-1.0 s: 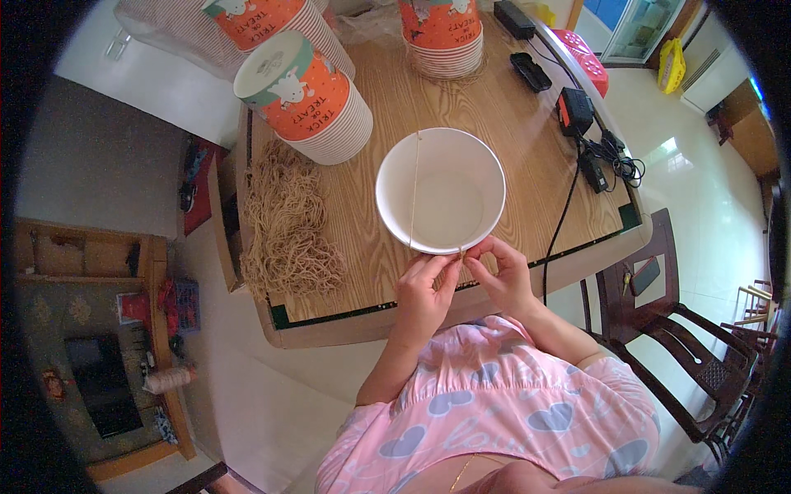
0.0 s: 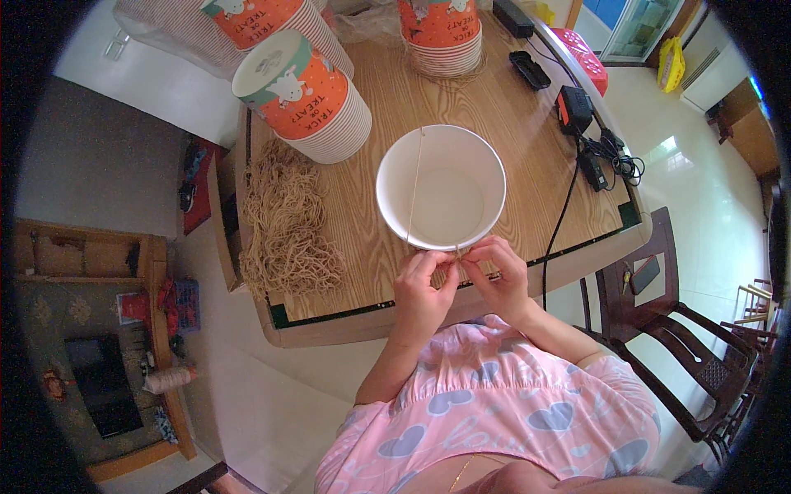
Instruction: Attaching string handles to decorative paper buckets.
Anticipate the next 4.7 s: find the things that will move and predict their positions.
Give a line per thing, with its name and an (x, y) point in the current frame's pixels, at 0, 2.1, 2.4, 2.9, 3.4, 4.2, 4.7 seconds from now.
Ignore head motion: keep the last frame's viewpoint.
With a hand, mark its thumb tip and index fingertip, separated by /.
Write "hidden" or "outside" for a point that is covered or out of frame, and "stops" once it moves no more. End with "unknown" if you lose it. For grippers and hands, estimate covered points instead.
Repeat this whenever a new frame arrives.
right hand: (467, 265)/(472, 260) (467, 267)/(469, 258) (464, 267)/(467, 261) (468, 256)/(466, 253) (466, 260)/(458, 255) stops

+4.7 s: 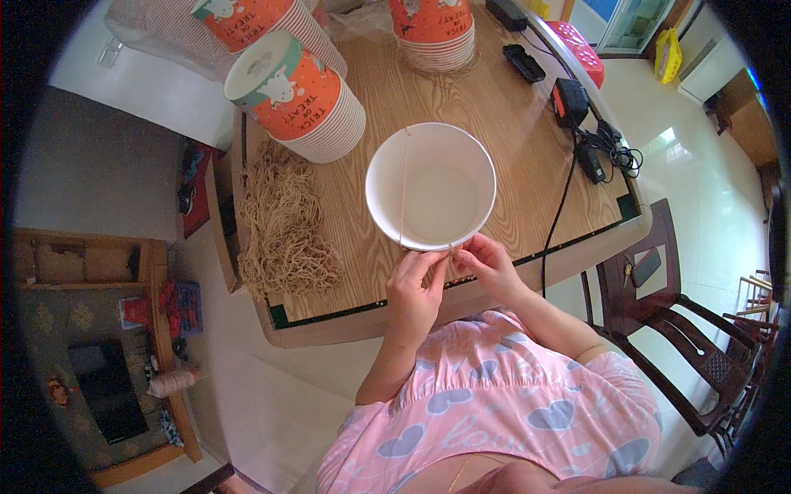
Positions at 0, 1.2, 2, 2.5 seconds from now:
left hand: (445, 260)/(443, 251) (441, 260)/(440, 254) (444, 270)/(439, 265) (440, 270)/(438, 267)
right hand: (458, 253)/(451, 249) (462, 263)/(460, 253) (459, 268)/(459, 261) (460, 271)/(464, 264)

